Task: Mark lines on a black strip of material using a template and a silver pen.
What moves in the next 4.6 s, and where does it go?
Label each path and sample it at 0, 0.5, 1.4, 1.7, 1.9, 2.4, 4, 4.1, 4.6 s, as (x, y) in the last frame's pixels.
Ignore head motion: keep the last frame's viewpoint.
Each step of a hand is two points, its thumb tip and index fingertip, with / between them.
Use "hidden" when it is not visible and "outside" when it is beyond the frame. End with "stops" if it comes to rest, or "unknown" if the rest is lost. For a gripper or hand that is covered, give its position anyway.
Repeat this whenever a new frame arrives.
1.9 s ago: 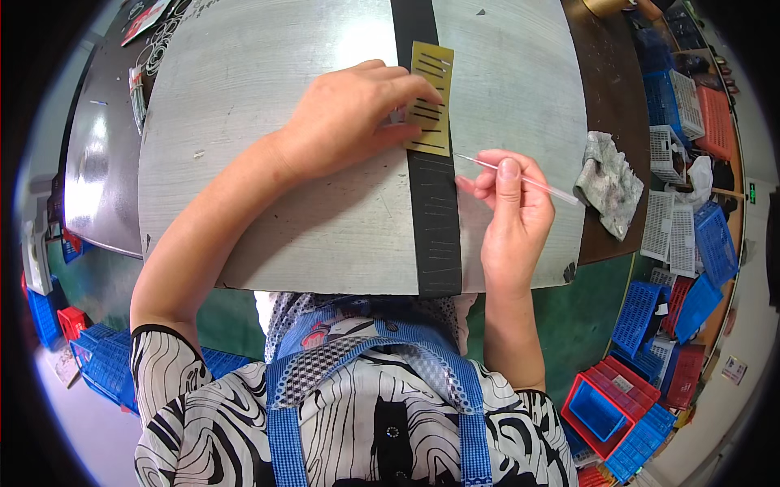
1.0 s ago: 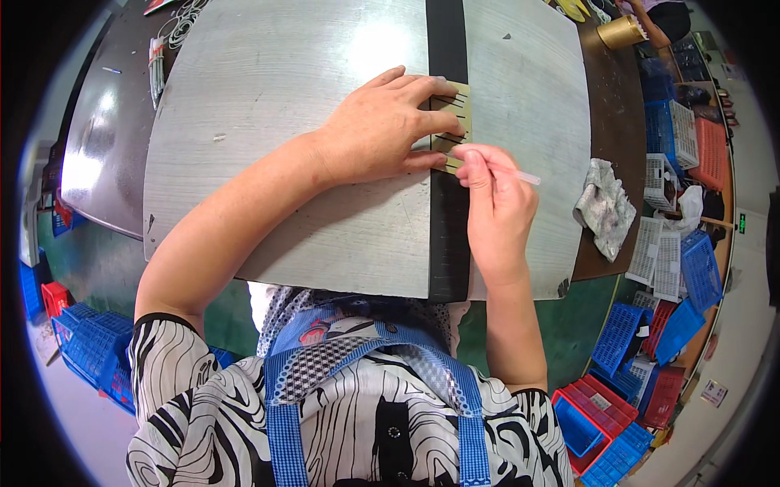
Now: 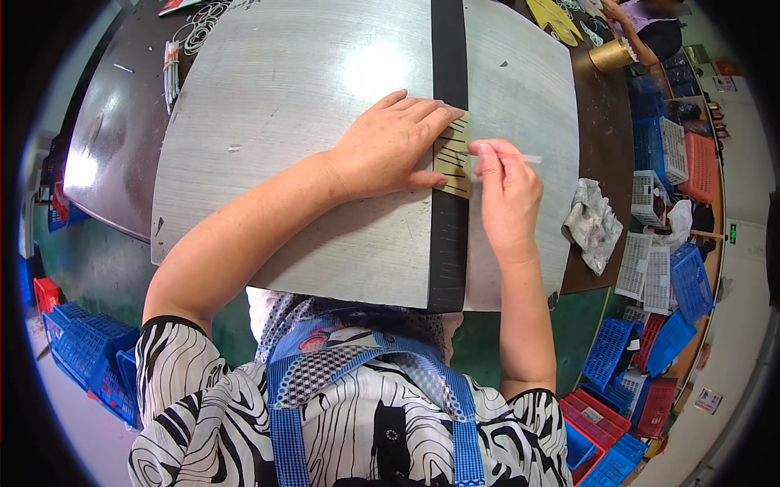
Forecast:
yellow slotted template: (453, 153) (452, 154) (453, 156) (454, 156) (452, 173) (439, 57) (450, 82) stops
clear pen refill: (507, 156) (500, 130) (509, 120) (490, 107) (517, 114) (525, 117) (495, 83) (487, 81) (486, 71)
left hand: (434, 177)/(460, 115) (435, 177)/(457, 103) (434, 180)/(456, 124) (433, 177)/(450, 149) (445, 148)/(455, 144) (428, 72)/(439, 54) (435, 104)/(446, 67) (434, 104)/(447, 64) (435, 103)/(450, 49)
right hand: (480, 145)/(470, 152) (475, 120)/(469, 127) (492, 110)/(484, 119) (468, 100)/(463, 110) (495, 104)/(487, 115) (518, 101)/(494, 104) (477, 75)/(470, 85) (472, 73)/(464, 84) (474, 59)/(470, 68)

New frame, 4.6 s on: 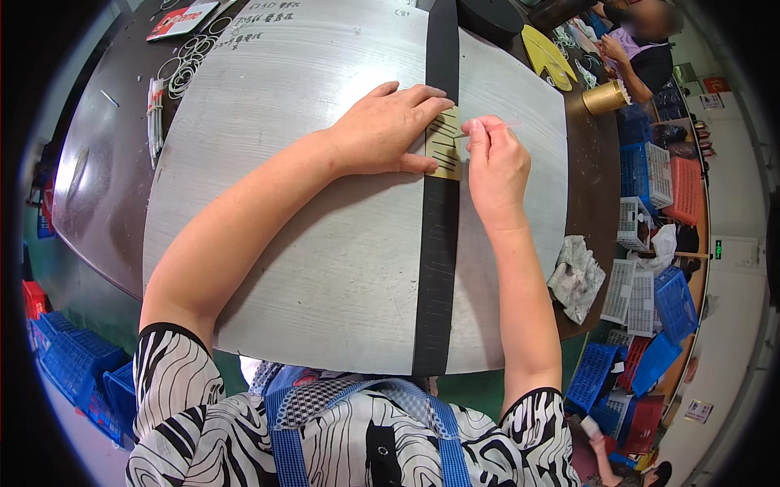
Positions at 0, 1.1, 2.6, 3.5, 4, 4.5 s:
yellow slotted template: (444, 141) (444, 144) (313, 86) (436, 282) stops
long black strip: (440, 219) (440, 219) (445, 202) (440, 207) stops
clear pen refill: (483, 131) (470, 113) (415, 265) (490, 351) (493, 342) (473, 323)
left hand: (428, 163)/(446, 104) (425, 168)/(438, 135) (275, 79)/(290, 61) (409, 304)/(443, 282) (416, 306)/(443, 285) (418, 310)/(447, 270)
right hand: (471, 119)/(466, 127) (460, 96)/(452, 103) (398, 278)/(411, 272) (479, 343)/(469, 326) (469, 331)/(464, 327) (460, 312)/(453, 309)

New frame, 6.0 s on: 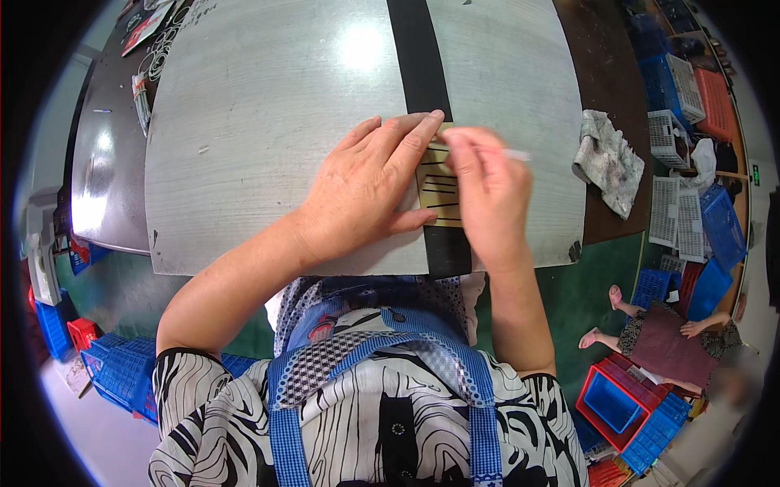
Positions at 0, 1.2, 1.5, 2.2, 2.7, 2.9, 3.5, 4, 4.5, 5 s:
yellow slotted template: (439, 178) (439, 191) (403, 60) (425, 85) (428, 86) (429, 85) (427, 88) (430, 82) stops
clear pen refill: (485, 150) (531, 138) (528, 132) (478, 127) (496, 100) (479, 100) (467, 71) (487, 55) (470, 53) (475, 32)
left hand: (423, 212)/(442, 110) (417, 160)/(440, 145) (387, 86)/(398, 59) (403, 106)/(421, 81) (417, 111)/(424, 79) (419, 109)/(424, 69) (418, 114)/(429, 48) (419, 111)/(426, 36) (420, 114)/(421, 34) (419, 114)/(424, 81)
right hand: (458, 136)/(451, 143) (521, 121)/(495, 126) (519, 117)/(489, 118) (450, 111)/(441, 111) (468, 93)/(460, 99) (456, 90)/(448, 101) (444, 65)/(437, 76) (456, 52)/(453, 61) (444, 45)/(439, 56) (448, 28)/(447, 38)

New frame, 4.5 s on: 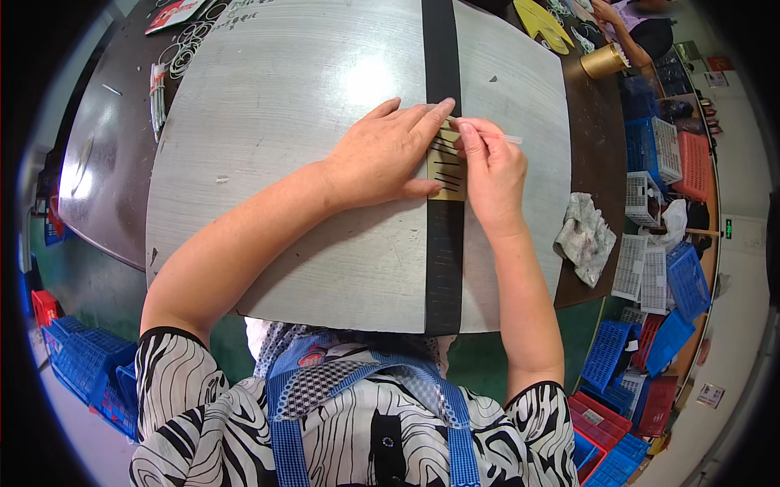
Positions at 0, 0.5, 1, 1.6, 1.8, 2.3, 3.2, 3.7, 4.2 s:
yellow slotted template: (446, 159) (447, 154) (447, 173) (444, 69) (446, 77) (444, 81) stops
clear pen refill: (487, 135) (496, 115) (507, 122) (506, 123) (505, 125) (501, 107) (490, 88) (474, 79) (487, 66)
left hand: (431, 183)/(448, 108) (430, 184)/(441, 153) (439, 146)/(452, 145) (421, 83)/(440, 67) (426, 95)/(444, 78) (429, 97)/(441, 80) (431, 108)/(444, 67) (430, 107)/(448, 55) (429, 108)/(446, 43)
right hand: (467, 124)/(459, 131) (474, 108)/(469, 115) (488, 111)/(478, 121) (501, 108)/(477, 107) (496, 109)/(471, 110) (477, 96)/(470, 101) (468, 76)/(461, 84) (463, 71)/(455, 80) (466, 57)/(460, 67)

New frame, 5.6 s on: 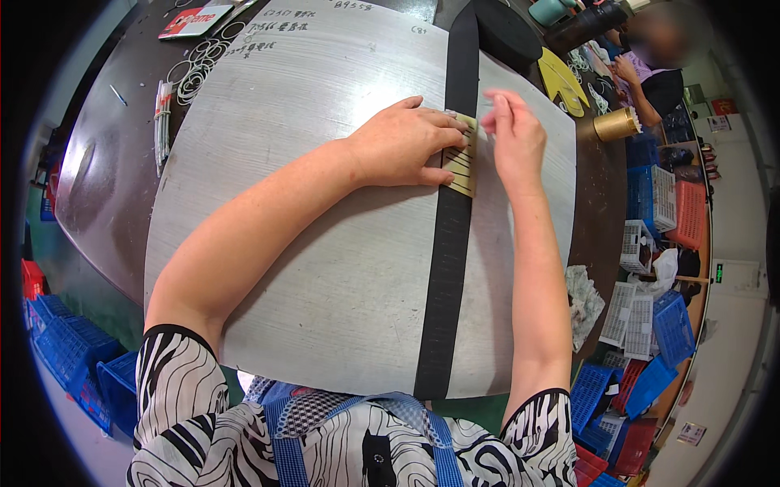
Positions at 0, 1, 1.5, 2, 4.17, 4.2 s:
yellow slotted template: (461, 155) (374, 215) (351, 207) stops
clear pen refill: (507, 114) (546, 368) (521, 346) hidden hidden hidden
bundle of pen refills: (162, 122) (162, 122) (164, 122) (166, 122) (164, 141) (164, 141)
left hand: (442, 179)/(455, 145) (334, 158)/(332, 130) (244, 166)/(246, 137) (180, 148)/(167, 131) (373, 377)/(365, 364) (373, 378)/(365, 368)
right hand: (491, 99)/(480, 99) (548, 363)/(541, 342) (522, 344)/(522, 337) (515, 345)/(514, 337) (412, 348)/(371, 356) (415, 352)/(373, 362)

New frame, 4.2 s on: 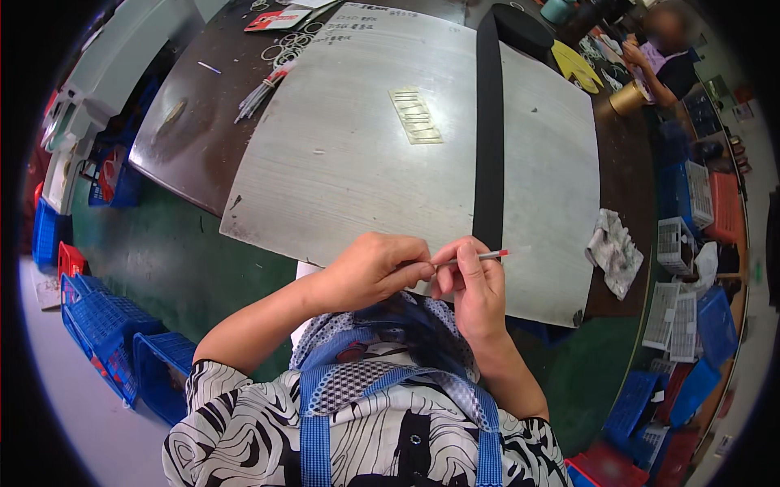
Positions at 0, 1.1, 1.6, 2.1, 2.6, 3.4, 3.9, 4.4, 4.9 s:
yellow slotted template: (416, 116) (414, 127) (501, 220) (504, 239) (500, 240) stops
long black strip: (489, 158) (487, 188) (493, 178) stops
silver pen refill with red band: (470, 258) (508, 305) (527, 315) (543, 298) (528, 289) (523, 265) (540, 249) (533, 238) (522, 218)
left hand: (427, 278)/(420, 273) (377, 118)/(398, 99) (468, 224)/(485, 206) (474, 250)/(500, 232) (476, 251)/(498, 235) (477, 264)/(499, 210) (475, 266)/(498, 202) (477, 267)/(497, 206) (472, 273)/(483, 242)
right hand: (467, 244)/(429, 263) (482, 296)/(487, 279) (503, 310)/(511, 290) (529, 286)/(518, 277) (512, 275)/(509, 274) (513, 251)/(505, 253) (521, 235)/(514, 238) (521, 226)/(513, 229) (512, 206)/(504, 211)

